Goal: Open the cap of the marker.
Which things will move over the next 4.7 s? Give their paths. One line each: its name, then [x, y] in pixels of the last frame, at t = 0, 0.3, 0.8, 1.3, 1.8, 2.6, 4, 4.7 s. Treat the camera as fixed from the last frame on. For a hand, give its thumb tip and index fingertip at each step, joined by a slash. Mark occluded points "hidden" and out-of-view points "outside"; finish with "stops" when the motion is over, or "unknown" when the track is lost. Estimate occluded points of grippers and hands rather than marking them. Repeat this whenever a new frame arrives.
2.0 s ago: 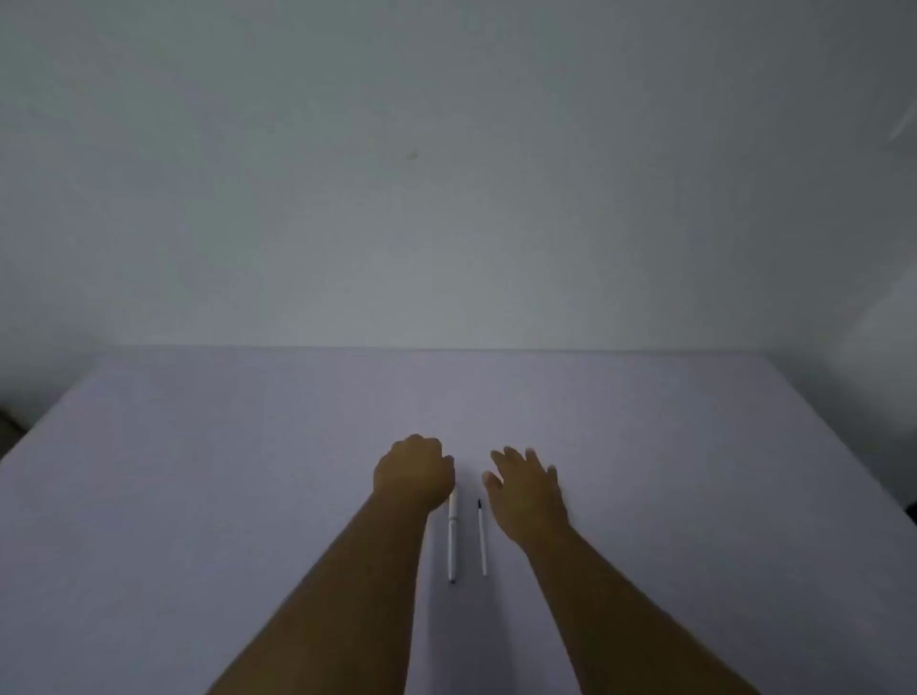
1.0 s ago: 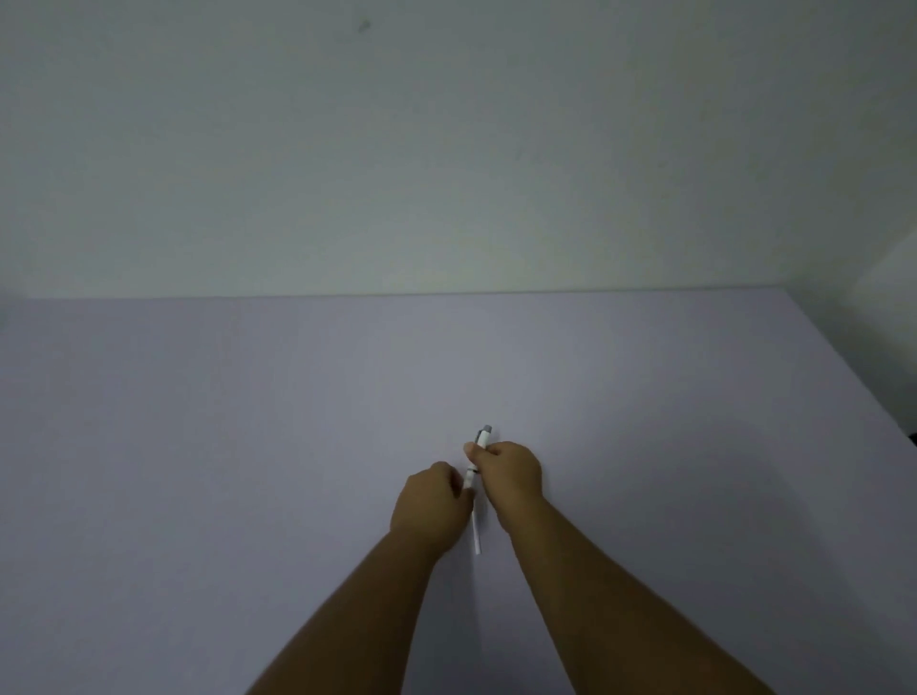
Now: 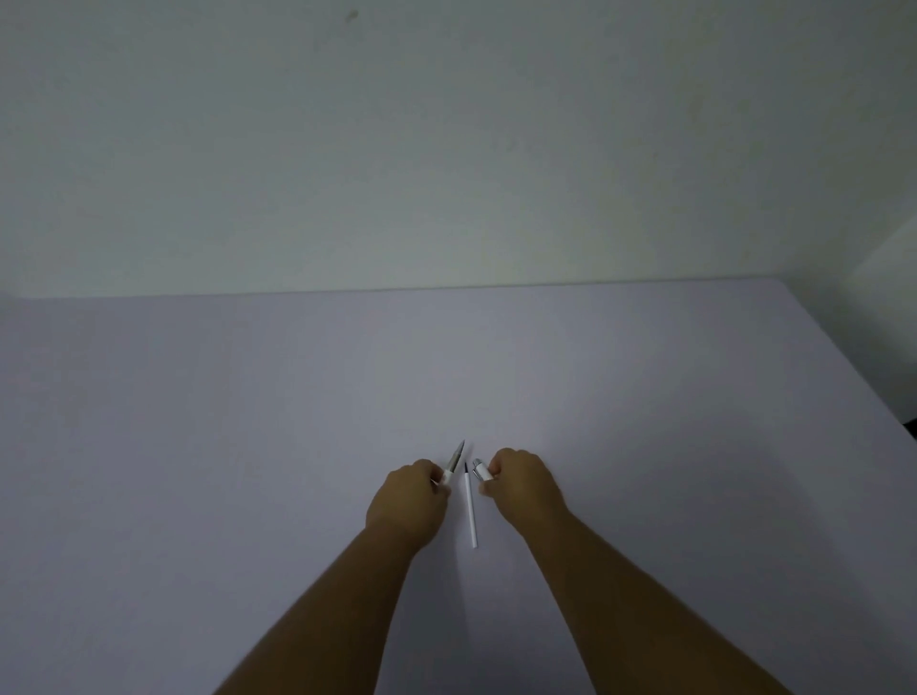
white marker barrel: [440, 487] [447, 483] [456, 485] [463, 491] [461, 494] [461, 492] [458, 491] [434, 518]
silver marker tip section: [456, 457] [462, 459] [475, 455] [485, 461] [483, 463] [483, 453] [489, 439] [483, 502]
left hand: [444, 477]/[439, 471] [452, 472]/[447, 468] [462, 463]/[458, 463] [464, 464]/[460, 468] [463, 464]/[459, 468] [461, 458]/[457, 461] [459, 465]/[470, 443] [440, 508]/[446, 491]
right hand: [483, 480]/[495, 479] [464, 430]/[472, 466] [469, 430]/[475, 451] [484, 445]/[477, 446] [478, 444]/[480, 451] [480, 427]/[483, 441] [484, 425]/[484, 418] [496, 501]/[492, 499]

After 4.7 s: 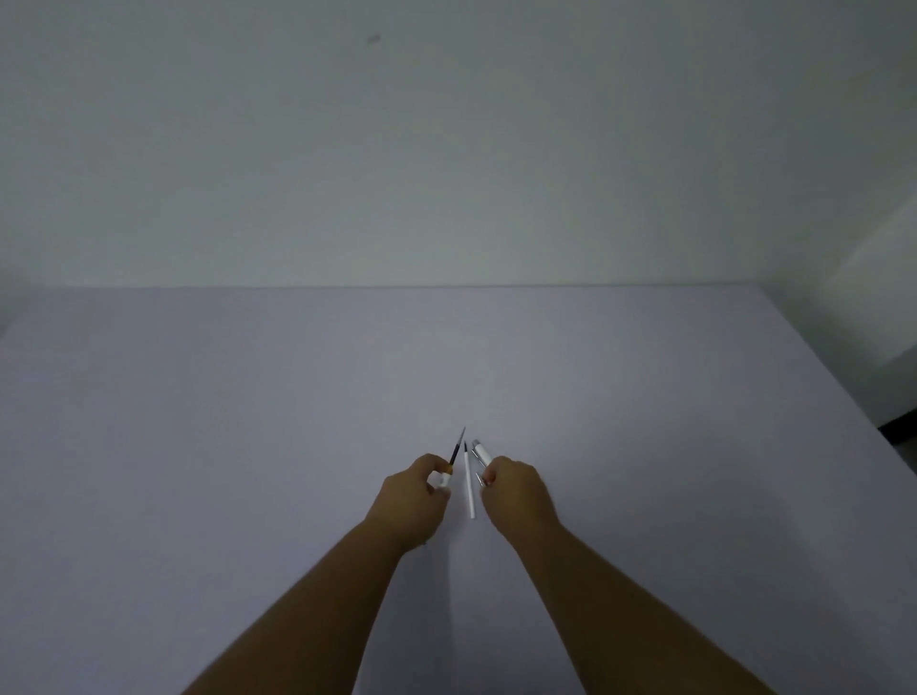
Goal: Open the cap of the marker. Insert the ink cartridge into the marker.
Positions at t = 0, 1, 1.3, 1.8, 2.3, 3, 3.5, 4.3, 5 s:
white marker barrel: [437, 483] [458, 479] [449, 485] [446, 485] [447, 474] [429, 483] [443, 489] [450, 477] [445, 482]
white ink cartridge with black tip: [468, 481] [468, 481] [468, 481] [468, 481] [468, 481] [459, 463] [462, 444] [457, 456] [455, 459]
clear ink cartridge with yellow band: [453, 460] [474, 455] [520, 466] [508, 499] [506, 497] hidden hidden [508, 498] [508, 498]
silver marker tip section: [480, 477] [482, 487] [482, 487] [482, 487] [482, 487] [482, 487] [482, 487] [482, 487] [481, 426]
left hand: [441, 480]/[446, 466] [464, 473]/[468, 460] [454, 483]/[449, 467] [451, 485]/[447, 494] [453, 471]/[449, 476] [436, 480]/[429, 491] [450, 484]/[446, 487] [456, 474]/[454, 470] [451, 475]/[454, 456]
right hand: [493, 478]/[488, 477] [475, 446]/[473, 451] [522, 452]/[517, 460] [503, 475]/[515, 495] [512, 470]/[521, 485] [464, 452]/[469, 460] [475, 417]/[472, 433] [492, 438]/[497, 457] [485, 421]/[483, 431]

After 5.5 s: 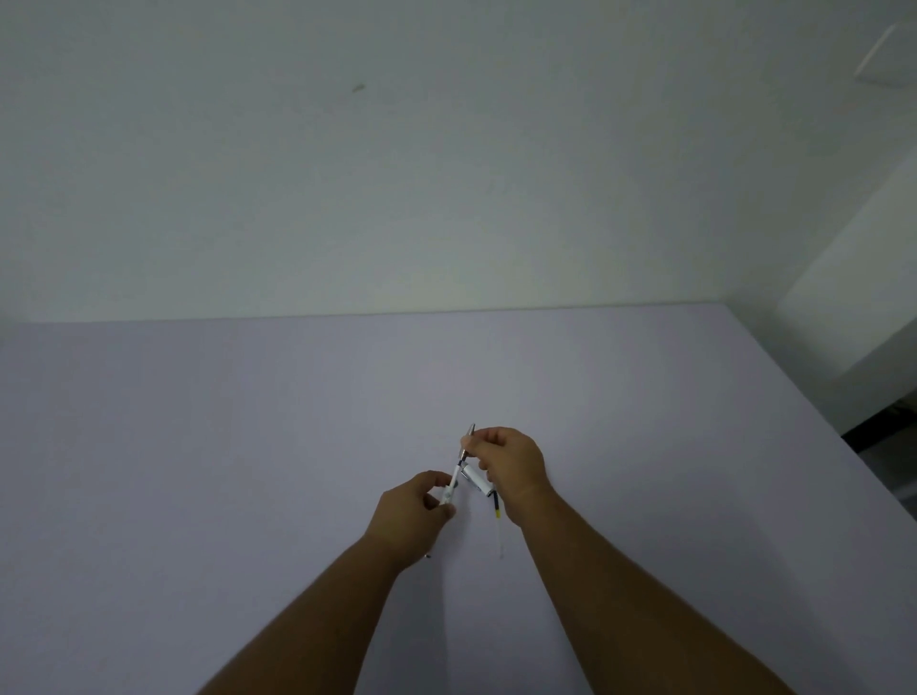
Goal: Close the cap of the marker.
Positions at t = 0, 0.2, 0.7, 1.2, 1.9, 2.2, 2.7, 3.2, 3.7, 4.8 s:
white marker barrel: [444, 502] [444, 501] [451, 487] [456, 479] [463, 482] [461, 481] [460, 480] [464, 481] [464, 481] [433, 503]
silver marker tip section: [467, 444] [462, 463] [468, 468] [482, 468] [495, 475] [493, 474] [490, 475] [495, 477] [493, 476] [438, 440]
left hand: [451, 498]/[454, 477] [453, 494]/[451, 476] [456, 482]/[454, 477] [462, 475]/[466, 473] [469, 478]/[469, 479] [468, 477]/[467, 477] [466, 478]/[465, 477] [468, 477]/[465, 474] [469, 479]/[465, 477] [442, 489]/[440, 487]
right hand: [464, 434]/[469, 443] [455, 450]/[458, 450] [448, 450]/[459, 462] [459, 432]/[458, 448] [456, 440]/[480, 462] [462, 437]/[477, 454] [461, 444]/[464, 453] [461, 438]/[477, 460] [468, 447]/[472, 454] [480, 463]/[475, 453]

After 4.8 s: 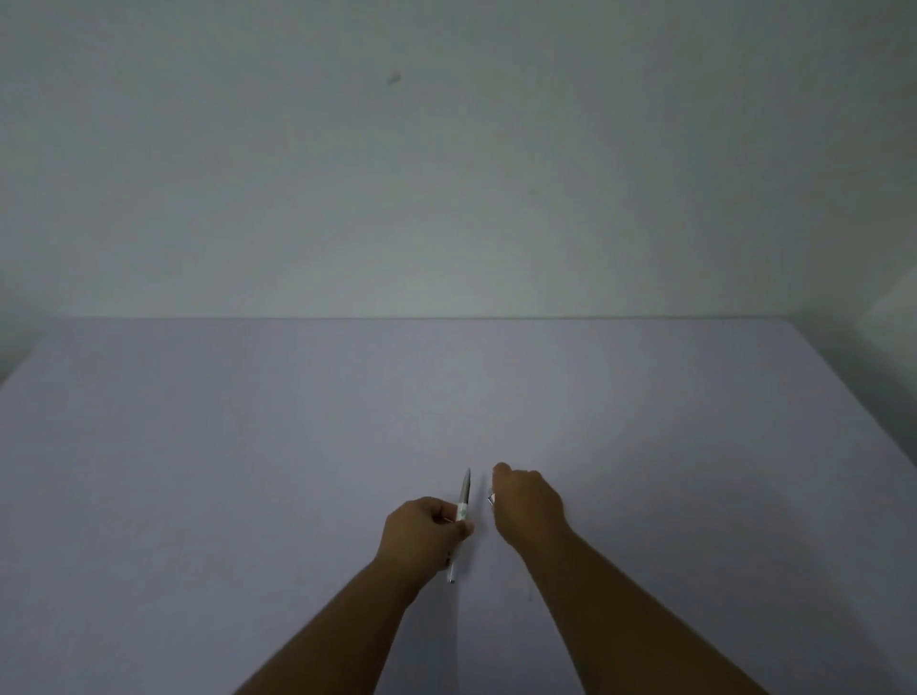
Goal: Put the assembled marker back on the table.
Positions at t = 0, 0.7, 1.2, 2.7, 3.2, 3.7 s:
white marker barrel: [457, 537] [469, 548] [473, 558] stops
white marker cap with clip: [493, 497] [495, 460] [487, 496] [480, 502] stops
clear ink cartridge with yellow band: [527, 550] [527, 550] [527, 550] [506, 546] stops
silver marker tip section: [466, 487] [482, 499] hidden hidden hidden hidden
left hand: [467, 522]/[465, 519] [480, 534]/[473, 526] [483, 541]/[483, 541] [481, 535]/[474, 539] stops
right hand: [509, 491]/[504, 479] [492, 449]/[490, 457] [481, 488]/[481, 491] [505, 520]/[508, 524] stops

